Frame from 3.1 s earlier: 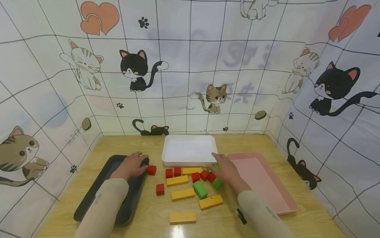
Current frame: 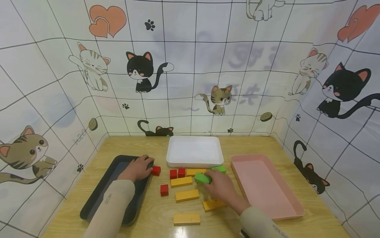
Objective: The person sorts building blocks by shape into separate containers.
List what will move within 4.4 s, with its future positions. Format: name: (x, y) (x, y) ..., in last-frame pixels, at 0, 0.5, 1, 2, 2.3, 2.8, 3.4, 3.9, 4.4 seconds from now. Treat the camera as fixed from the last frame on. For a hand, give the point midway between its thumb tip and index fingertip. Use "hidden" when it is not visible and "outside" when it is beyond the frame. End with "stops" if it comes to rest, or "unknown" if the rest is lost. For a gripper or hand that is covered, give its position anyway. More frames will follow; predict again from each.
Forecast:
green block: (202, 178) (201, 164) (199, 155) (187, 154) (185, 158) stops
right hand: (207, 180) (205, 166) (202, 156) (191, 155) (189, 153) (195, 153) (206, 156) (215, 162) (220, 171)

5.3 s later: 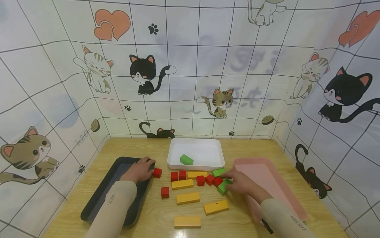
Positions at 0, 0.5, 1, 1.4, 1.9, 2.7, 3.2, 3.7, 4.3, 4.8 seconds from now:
green block: (224, 186) (222, 190) (221, 192) (219, 192) (214, 180) (211, 160) (210, 156) (205, 156) (199, 161) (200, 161)
right hand: (225, 182) (224, 189) (224, 192) (221, 193) (216, 181) (215, 162) (214, 157) (208, 156) (205, 157) (211, 156)

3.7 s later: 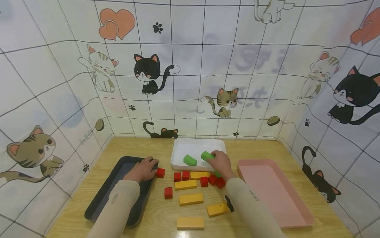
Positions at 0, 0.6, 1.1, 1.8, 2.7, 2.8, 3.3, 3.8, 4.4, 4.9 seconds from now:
green block: (208, 157) (202, 162) stops
green block: (218, 175) (218, 175) (218, 175) (218, 175) (223, 174) (222, 174) (222, 175) (224, 174) (221, 166) (220, 158)
right hand: (212, 157) (208, 158) (215, 157) (227, 166) (226, 174) (226, 173) (227, 177) (227, 174) (225, 167) (224, 159)

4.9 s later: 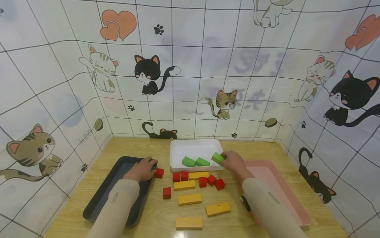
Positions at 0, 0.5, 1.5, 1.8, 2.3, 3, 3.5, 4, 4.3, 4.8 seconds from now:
right hand: (223, 159) (221, 156) (218, 154) (217, 155) (208, 157) (204, 171) (194, 197) (193, 219) (195, 225) (195, 227)

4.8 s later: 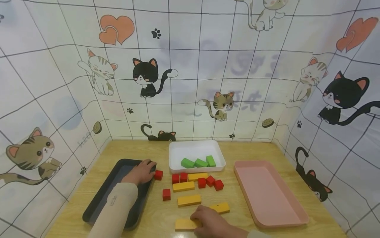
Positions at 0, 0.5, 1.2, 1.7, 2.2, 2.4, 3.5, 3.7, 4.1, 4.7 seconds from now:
long yellow block: (188, 225) (187, 223) (193, 184) (212, 162) (227, 157) (234, 155) (243, 172) (245, 176) stops
right hand: (194, 227) (192, 225) (198, 187) (218, 166) (232, 159) (239, 157) unknown

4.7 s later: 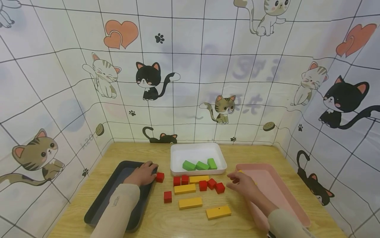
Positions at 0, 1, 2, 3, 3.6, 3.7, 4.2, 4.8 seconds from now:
long yellow block: (218, 212) (218, 212) (218, 212) (215, 212) (214, 204) (215, 202) (219, 188) (227, 179)
right hand: (230, 181) (222, 204) (222, 212) (221, 215) (220, 207) (220, 205) (224, 192) (232, 182)

